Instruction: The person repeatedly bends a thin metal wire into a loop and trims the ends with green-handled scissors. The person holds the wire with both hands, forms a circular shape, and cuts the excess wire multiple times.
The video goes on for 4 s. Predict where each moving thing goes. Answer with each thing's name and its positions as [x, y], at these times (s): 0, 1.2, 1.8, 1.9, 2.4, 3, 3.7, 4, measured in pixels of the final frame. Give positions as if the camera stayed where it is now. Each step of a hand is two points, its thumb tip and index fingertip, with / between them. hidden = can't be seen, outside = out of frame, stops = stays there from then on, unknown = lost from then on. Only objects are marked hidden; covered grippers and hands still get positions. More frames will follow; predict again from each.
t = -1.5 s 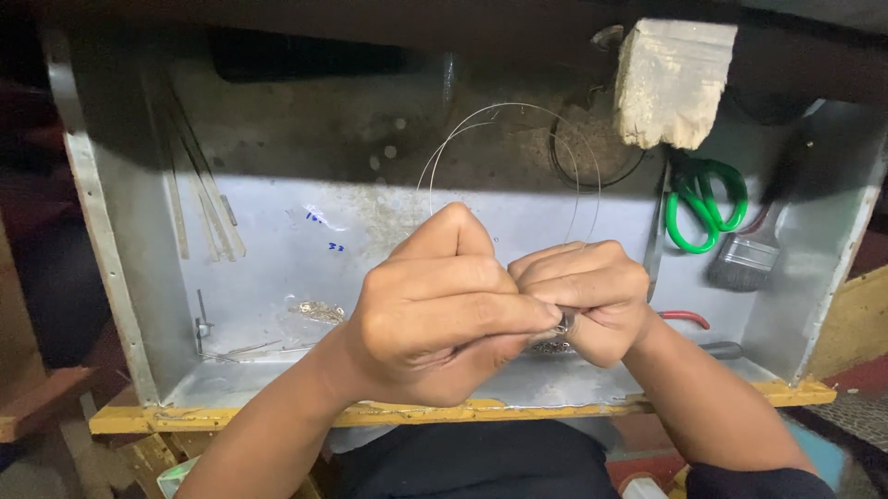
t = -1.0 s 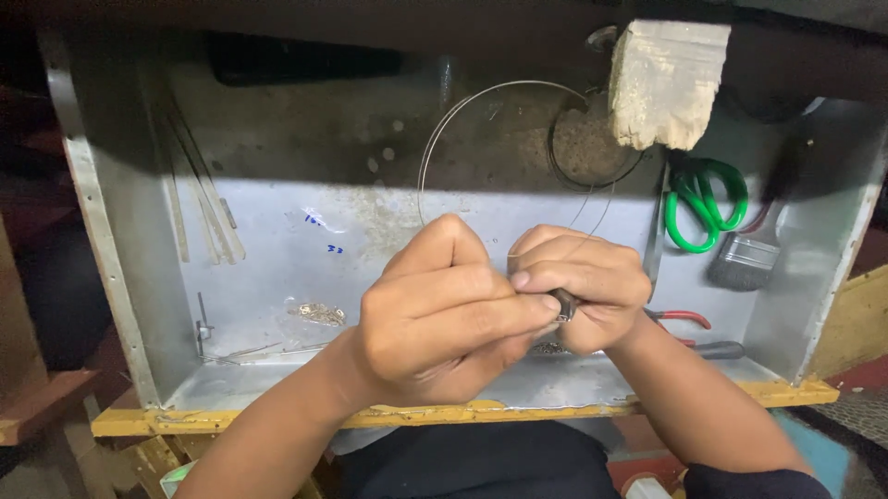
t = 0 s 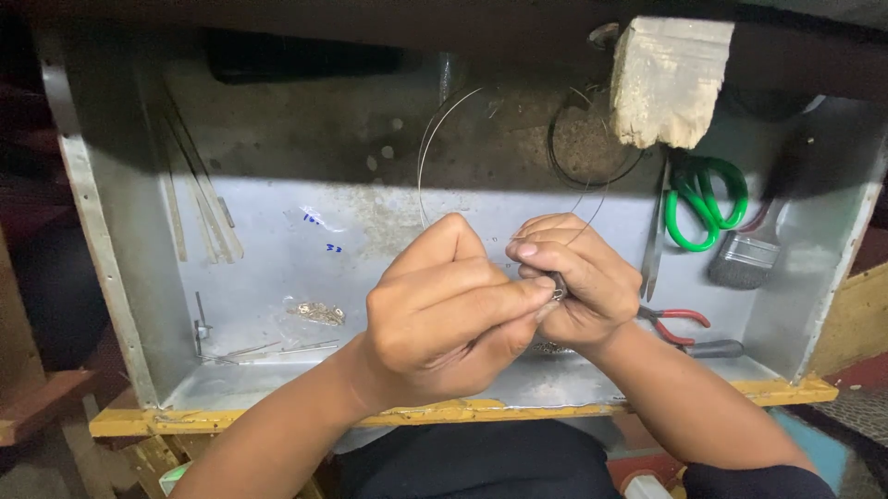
thin metal wire loop: [513, 169] [501, 181] [493, 162] [489, 162] [458, 153] [444, 138] [487, 174] [493, 178]
pliers with one red and one black handle: [559, 284] [563, 304] [604, 272] [616, 240] [634, 211] stops
green-handled scissors: [701, 195] [701, 195] [701, 195] [701, 195] [701, 195] [761, 187] [616, 349] [605, 346]
left hand: [537, 301]/[546, 292] [526, 298]/[540, 303] [521, 254]/[528, 256] [530, 257]/[527, 250] [505, 210]/[507, 215] [498, 184]/[499, 180] [521, 251]/[532, 251] [525, 260]/[538, 265]
right hand: [529, 288]/[521, 252] [527, 292]/[521, 310] [564, 284]/[542, 267] [573, 261]/[556, 231] [695, 205]/[728, 187] [723, 178]/[739, 157] [522, 306]/[567, 309] [519, 304]/[574, 311]

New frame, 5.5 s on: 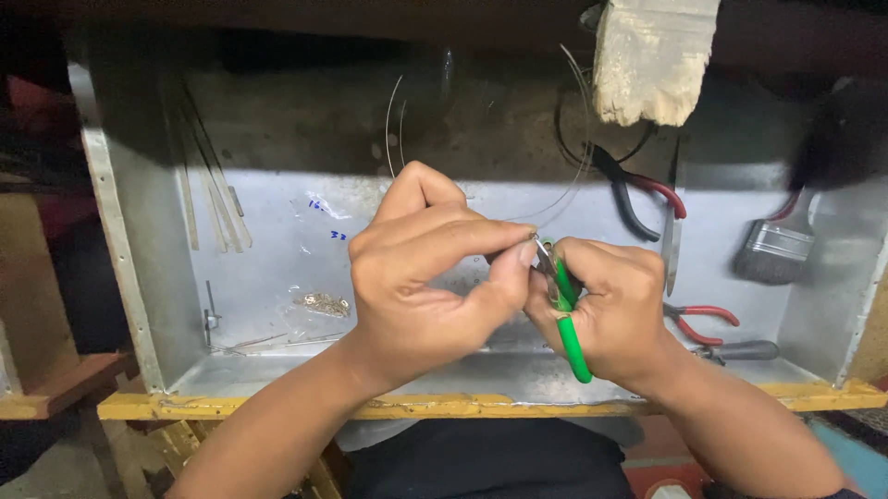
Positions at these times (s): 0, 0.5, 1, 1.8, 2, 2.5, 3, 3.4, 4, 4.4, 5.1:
thin metal wire loop: [487, 147] [483, 166] [465, 195] [456, 172] [474, 165] [465, 149] [477, 160] [480, 159] [482, 160] [484, 162] [517, 184]
pliers with one red and one black handle: [631, 186] [631, 186] [631, 186] [641, 177] [626, 205] [550, 276] [537, 274] [533, 270] [538, 272] [541, 276] [563, 328]
green-handled scissors: [565, 308] [561, 302] [709, 195] [710, 180] stops
left hand: [523, 235]/[528, 237] [511, 231]/[520, 240] [505, 241]/[509, 259] [481, 202]/[494, 210] [487, 203]/[498, 204] [507, 262]/[510, 240] [508, 291]/[519, 262] [506, 296]/[521, 263] [510, 290]/[520, 266] [514, 293]/[523, 268] [520, 351]/[557, 326]
right hand: [544, 273]/[591, 302] [528, 270]/[580, 297] [678, 188]/[729, 192] [659, 168]/[670, 180] [657, 209]/[616, 192] [537, 262]/[523, 248] [539, 254]/[512, 242] [533, 252]/[516, 235] [533, 252]/[516, 238] [537, 262]/[521, 247] [553, 303]/[531, 331]

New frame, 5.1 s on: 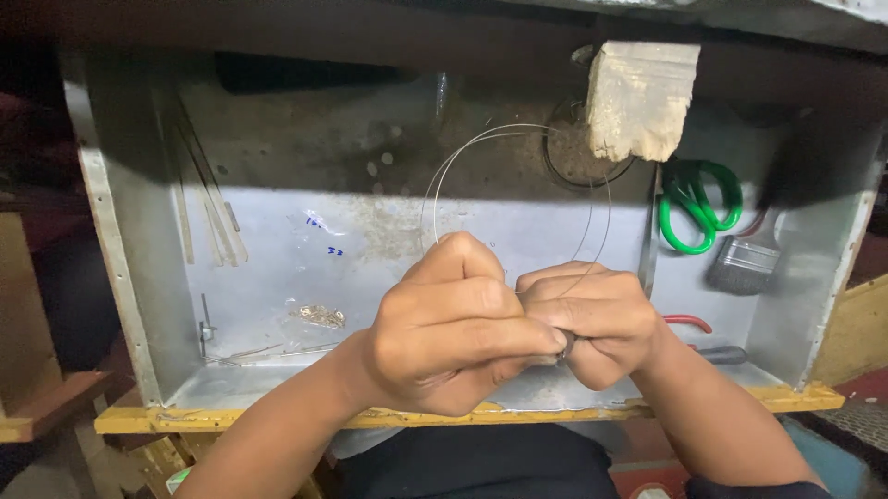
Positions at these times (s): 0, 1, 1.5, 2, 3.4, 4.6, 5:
thin metal wire loop: [518, 205] [526, 180] [520, 183] [521, 181] [520, 214] [506, 190] [506, 196]
pliers with one red and one black handle: [572, 341] [559, 320] [559, 304] [560, 305] [569, 350] [554, 307] [554, 317]
left hand: [527, 362]/[558, 337] [533, 342]/[544, 331] [533, 325]/[545, 322] [531, 318]/[544, 320] [536, 354]/[551, 358] [532, 319]/[543, 319] [521, 320]/[536, 322]
right hand: [549, 315]/[528, 341] [535, 329]/[515, 286] [538, 282]/[524, 257] [538, 282]/[529, 258] [538, 333]/[523, 350] [530, 315]/[506, 279] [532, 297]/[516, 311]

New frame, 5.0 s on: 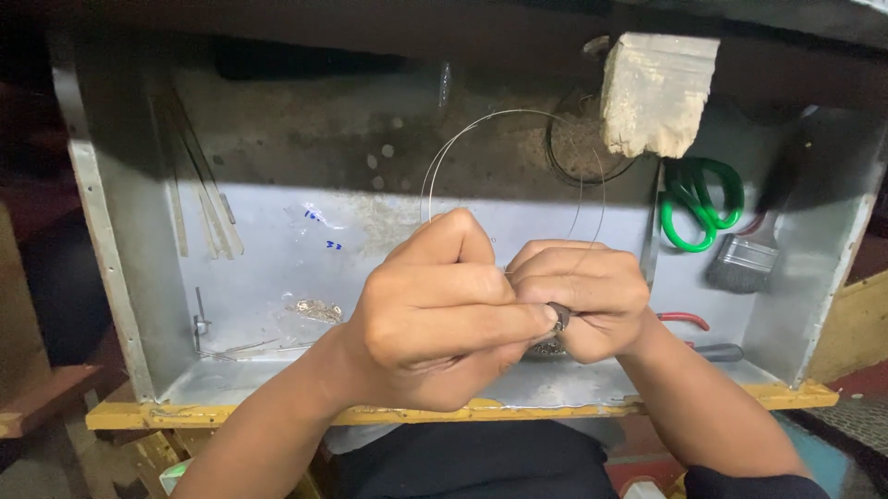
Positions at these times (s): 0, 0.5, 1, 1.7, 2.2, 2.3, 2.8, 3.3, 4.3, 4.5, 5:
thin metal wire loop: [513, 191] [513, 196] [525, 188] [526, 175] [524, 176] [525, 176] [517, 194] [520, 189] [518, 173] stops
pliers with one red and one black handle: [559, 315] [562, 318] [571, 316] [587, 301] [575, 303] [576, 302] [574, 321] [569, 319] [567, 296] [566, 292] [549, 295]
left hand: [530, 320]/[545, 321] [530, 317]/[547, 326] [536, 325]/[551, 321] [548, 318]/[552, 315] [546, 318]/[553, 317] [544, 311]/[551, 316] [548, 332]/[556, 323] [541, 332]/[557, 328] [533, 310]/[549, 311] [532, 312]/[547, 309] [532, 302]/[545, 308]
right hand: [537, 294]/[520, 309] [535, 303]/[512, 316] [534, 298]/[517, 304] [537, 288]/[532, 258] [539, 314]/[533, 254] [540, 313]/[532, 255] [537, 300]/[543, 321] [542, 321]/[517, 304] [534, 295]/[526, 256] [536, 293]/[527, 255] [531, 286]/[526, 257]

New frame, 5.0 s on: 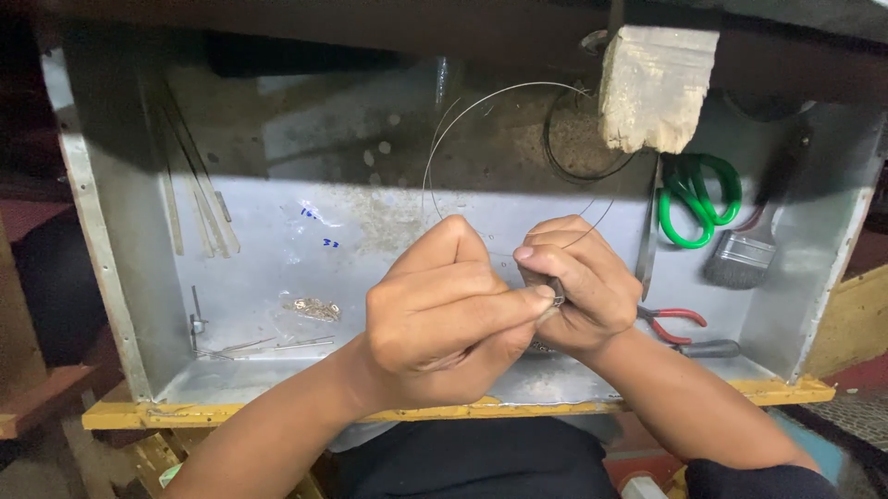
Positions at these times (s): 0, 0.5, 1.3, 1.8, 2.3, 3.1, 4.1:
thin metal wire loop: [519, 169] [513, 167] [502, 183] [472, 150] [455, 145] [457, 155] [467, 163]
pliers with one red and one black handle: hidden [554, 291] [551, 303] [619, 178] stops
green-handled scissors: [697, 194] [697, 194] [697, 194] [697, 194] [697, 194] [545, 299] [542, 295]
left hand: [532, 299]/[545, 305] [531, 300]/[541, 304] [531, 305]/[532, 306] [518, 249]/[510, 245] [491, 219]/[495, 216] [487, 227]/[496, 229] [495, 233]/[503, 232]
right hand: [530, 282]/[525, 254] [529, 289]/[522, 263] [543, 281]/[543, 305] [590, 201]/[610, 192] [682, 209]/[735, 214] [492, 284]/[537, 285] [497, 271]/[545, 287]

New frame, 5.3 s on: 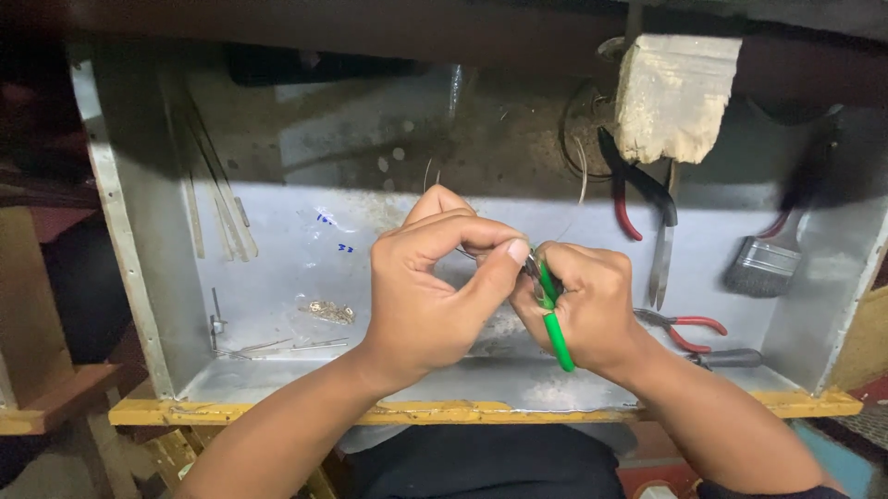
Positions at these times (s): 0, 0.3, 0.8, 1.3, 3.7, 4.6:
thin metal wire loop: [504, 183] [504, 184] [503, 186] [498, 195] [442, 194] [478, 174]
pliers with one red and one black handle: [633, 182] [633, 182] [633, 182] [633, 182] [633, 182] [656, 241]
green-handled scissors: [551, 308] [552, 307] [552, 308] [607, 277] [700, 201] [700, 201]
left hand: [514, 244]/[520, 258] [515, 244]/[520, 255] [514, 243]/[520, 256] [508, 245]/[514, 267] [467, 201]/[480, 216] [499, 223]/[500, 209]
right hand: [529, 273]/[574, 298] [532, 275]/[575, 298] [535, 274]/[577, 297] [551, 260]/[593, 271] unknown

